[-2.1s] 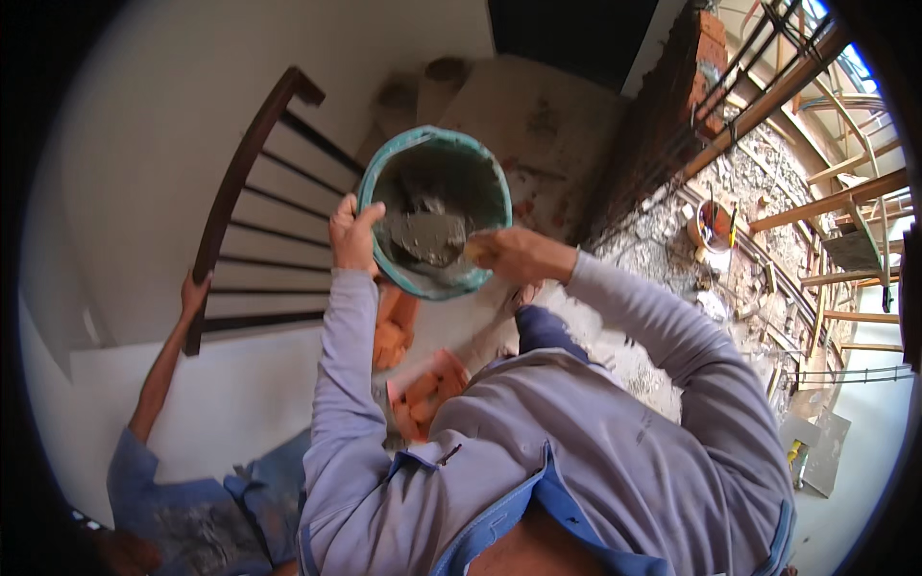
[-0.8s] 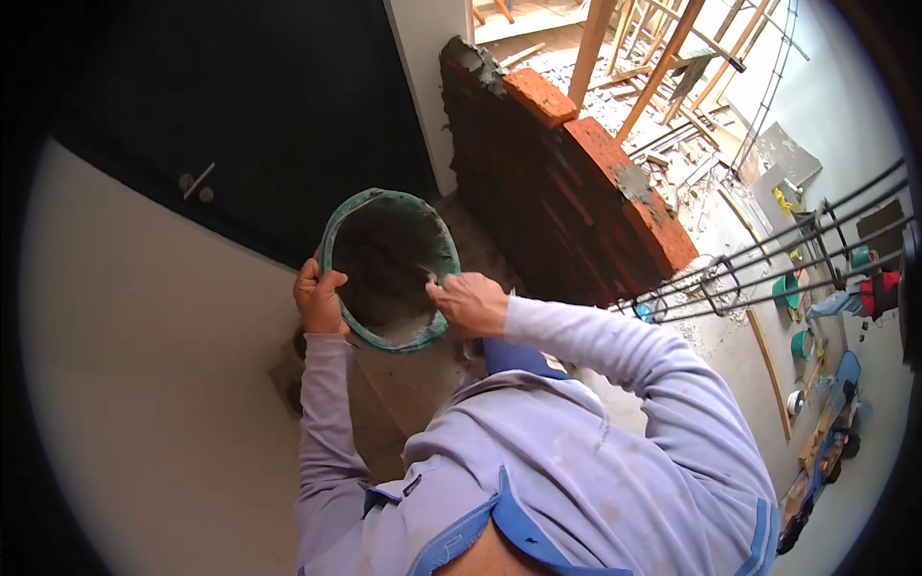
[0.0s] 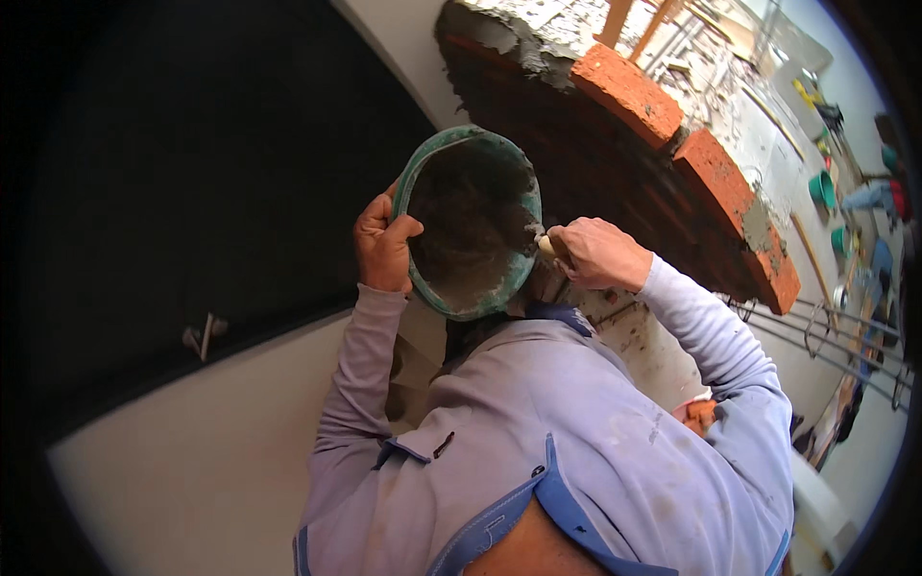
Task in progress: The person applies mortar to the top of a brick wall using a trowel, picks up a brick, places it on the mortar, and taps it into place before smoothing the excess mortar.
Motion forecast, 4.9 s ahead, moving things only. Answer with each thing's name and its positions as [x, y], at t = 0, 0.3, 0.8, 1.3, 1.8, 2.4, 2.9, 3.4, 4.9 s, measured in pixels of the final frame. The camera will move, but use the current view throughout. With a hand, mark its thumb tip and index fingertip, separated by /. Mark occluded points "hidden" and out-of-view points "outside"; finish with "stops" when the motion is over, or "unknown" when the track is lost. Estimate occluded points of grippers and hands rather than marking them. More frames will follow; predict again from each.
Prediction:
green mortar bucket: [468, 222] [470, 196] [482, 203] [532, 222] [526, 222] [510, 202] [504, 198] [505, 207] [534, 232]
wooden-handled steel trowel: [521, 230] [508, 251] [468, 251] [727, 174] [708, 182] [678, 162] [733, 108] [730, 201] [560, 261]
left hand: [416, 225]/[394, 232] [418, 184]/[411, 180] [438, 192]/[439, 183] [476, 208]/[480, 197] [484, 204]/[500, 183] [476, 185]/[487, 178] [472, 185]/[470, 180] [465, 194]/[455, 189] [474, 224]/[488, 190]
right hand: [565, 258]/[572, 253] [540, 287]/[545, 274] [522, 307]/[516, 286] [744, 283]/[753, 239] [725, 256]/[714, 246] [687, 265]/[699, 237] [781, 205]/[780, 179] [740, 293]/[759, 270] [613, 314]/[602, 310]

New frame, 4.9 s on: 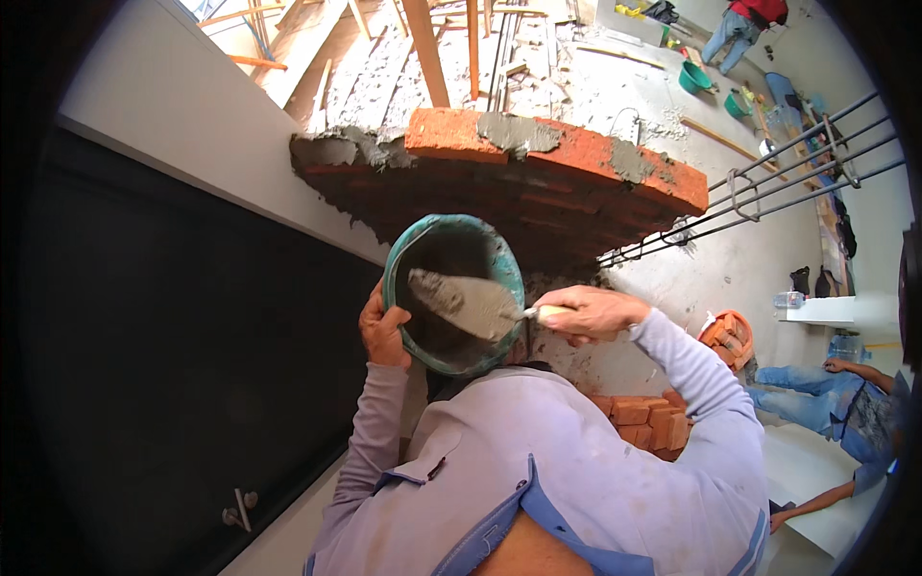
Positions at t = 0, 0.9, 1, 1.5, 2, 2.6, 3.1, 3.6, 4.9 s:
green mortar bucket: [452, 294] [431, 291] [430, 290] [420, 283] [423, 284] [419, 290] [428, 299] [464, 305] [498, 314]
wooden-handled steel trowel: [480, 305] [524, 159] [543, 153] [521, 149] [552, 152] [627, 98] [616, 195] [567, 432] [589, 434]
left hand: [401, 315]/[397, 282] [389, 296]/[390, 288] [390, 293]/[392, 284] [380, 281]/[381, 274] [382, 281]/[381, 276] [380, 289]/[375, 288] [389, 299]/[381, 299] [438, 304]/[435, 298] [472, 383]/[468, 378]
right hand: [547, 320]/[540, 322] [570, 203]/[567, 200] [584, 202]/[587, 193] [563, 183]/[580, 177] [587, 199]/[601, 187] [692, 113]/[676, 105] [675, 242]/[661, 218] [527, 450]/[533, 459] [570, 439]/[575, 447]

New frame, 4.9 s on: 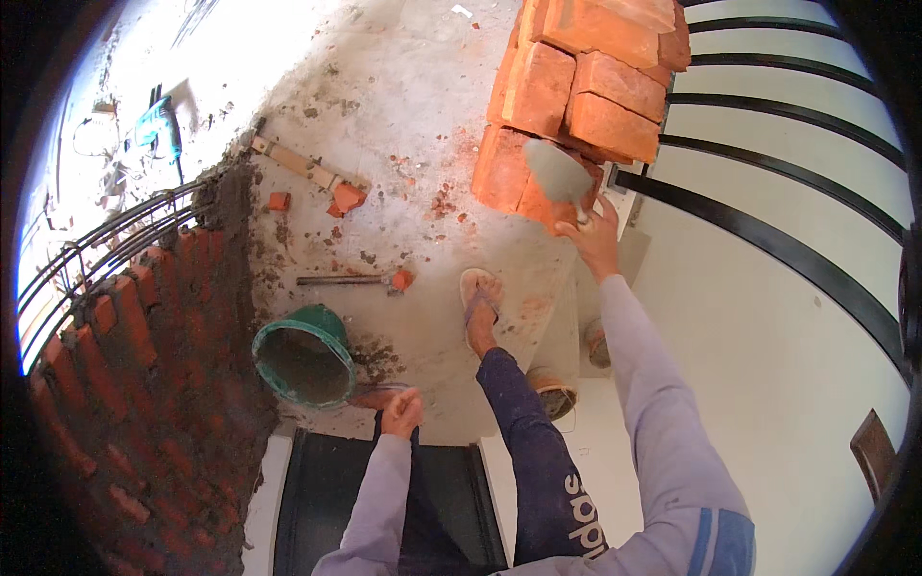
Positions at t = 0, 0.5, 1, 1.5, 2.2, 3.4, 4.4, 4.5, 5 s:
wooden-handled steel trowel: [562, 176] [591, 207] hidden hidden hidden hidden hidden hidden hidden
red clay brick: [555, 206] [541, 277] hidden hidden outside outside outside stops
left hand: [415, 400]/[411, 391] [449, 383]/[447, 353] unknown
right hand: [560, 224]/[580, 210] [582, 301]/[563, 275] unknown

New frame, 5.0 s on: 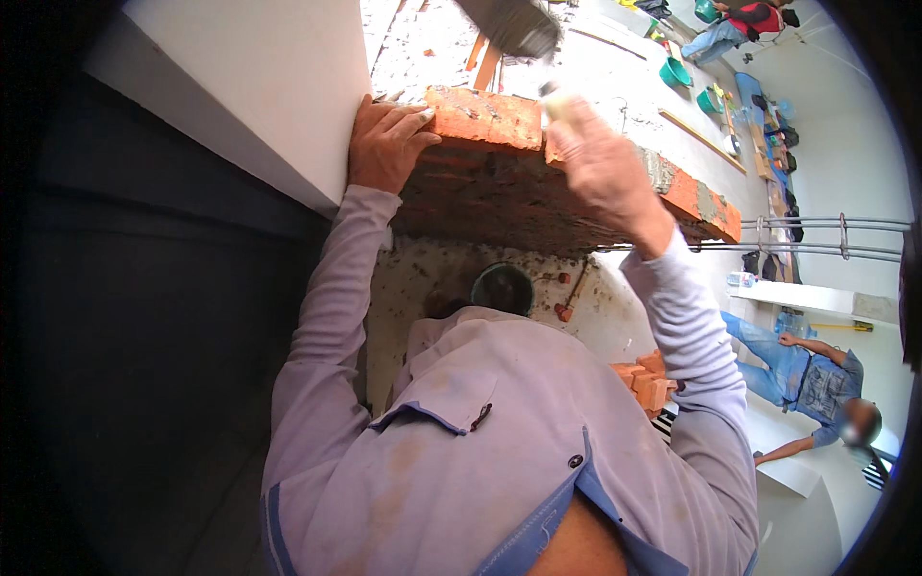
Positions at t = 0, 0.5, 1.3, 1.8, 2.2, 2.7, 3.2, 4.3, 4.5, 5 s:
green mortar bucket: [503, 289] [503, 289] [503, 289] [503, 289] [503, 289] [503, 289] [503, 289] [493, 290] [503, 285] [540, 351]
wooden-handled steel trowel: [519, 27] [497, 73] [531, 53] [562, 154] [589, 197] [483, 81] [574, 107] [541, 394] [554, 379] [530, 328]
left hand: [437, 137]/[426, 114] [436, 135]/[425, 114] [438, 134]/[425, 113] [426, 126]/[421, 115] [427, 124]/[421, 114] [493, 191]/[475, 140] [473, 197]/[469, 141] [464, 302]/[448, 313] [484, 295]/[469, 295] [500, 329]/[480, 342]
right hand: [556, 126]/[551, 96] [543, 157]/[545, 128] [562, 166]/[566, 133] [608, 236]/[610, 199] [627, 253]/[630, 226] [574, 93]/[532, 75] [664, 127]/[628, 116] [534, 429]/[536, 431] [552, 415]/[556, 410] [546, 360]/[546, 347]

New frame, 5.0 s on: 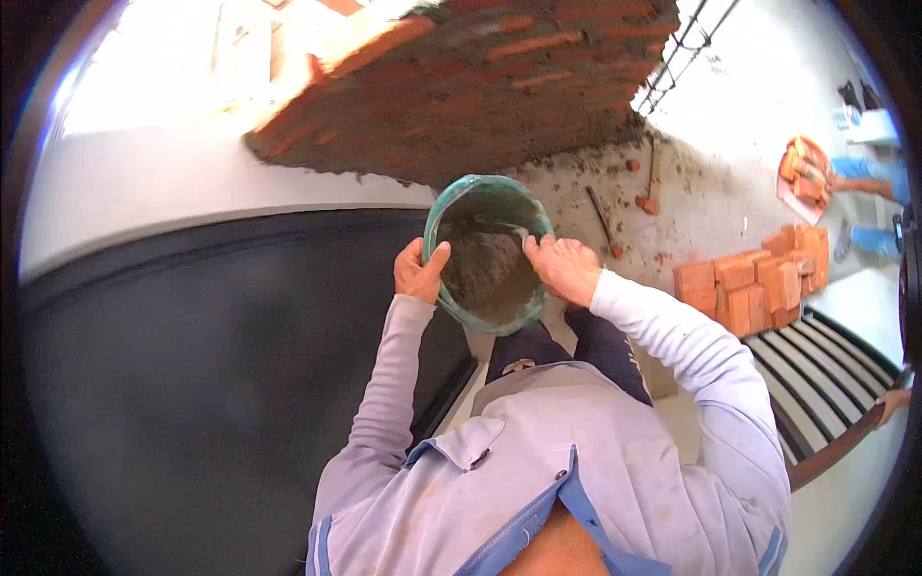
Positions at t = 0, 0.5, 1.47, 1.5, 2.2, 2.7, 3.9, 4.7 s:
green mortar bucket: [488, 255] [437, 266] [360, 215] [362, 215] [356, 220] [365, 223] [361, 228] [366, 244]
wooden-handled steel trowel: [507, 232] [484, 264] [356, 38] [362, 37] [370, 61] [344, 62] outside [426, 46]
left hand: [446, 244]/[433, 265] [399, 252]/[386, 265] [362, 231]/[351, 243] [364, 232]/[353, 246] [366, 235]/[352, 250] [374, 238]/[358, 251] [371, 253]/[359, 269] [372, 265]/[361, 278]
right hand: [545, 264]/[542, 248] [529, 289]/[534, 273] [442, 62]/[423, 34] [447, 65]/[432, 38] [452, 88]/[424, 63] [383, 81]/[377, 59] outside [485, 73]/[480, 49]

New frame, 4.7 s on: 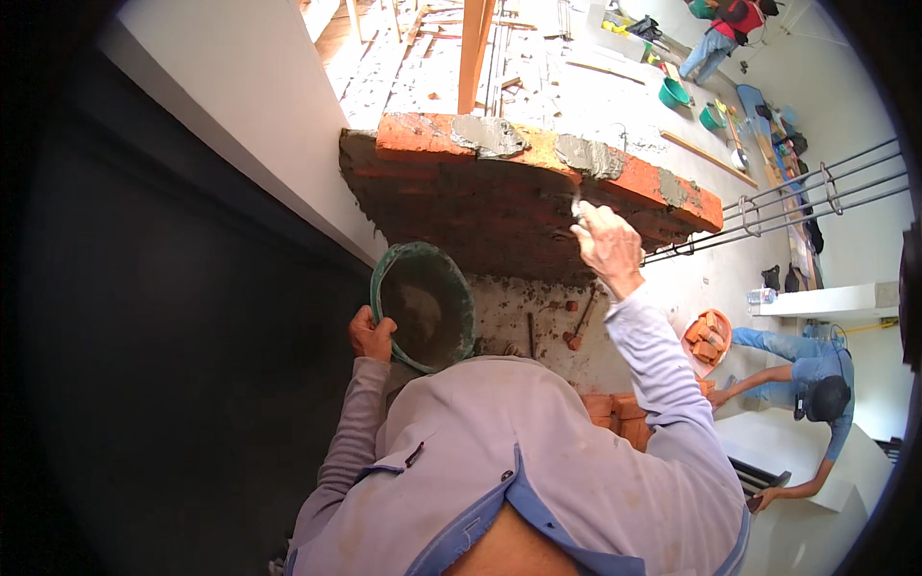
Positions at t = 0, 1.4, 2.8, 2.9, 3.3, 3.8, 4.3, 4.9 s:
green mortar bucket: [424, 307] [468, 303] [393, 300] [392, 302] [401, 316] [470, 316] [479, 317] [467, 308]
wooden-handled steel trowel: [550, 181] [497, 310] [405, 199] [392, 193] [463, 286] [544, 368] [526, 361] [546, 337]
left hand: [390, 321]/[375, 329] [431, 293]/[413, 314] [369, 308]/[351, 325] [370, 314]/[350, 327] [370, 325]/[369, 314] [440, 318]/[434, 309] [455, 322]/[445, 313] [442, 341]/[440, 330]
right hand: [577, 228]/[585, 211] [539, 319]/[538, 314] [445, 251]/[441, 230] [428, 248]/[428, 229] [478, 335]/[482, 322] [513, 400]/[522, 398] [511, 385]/[510, 387] [536, 360]/[533, 360]

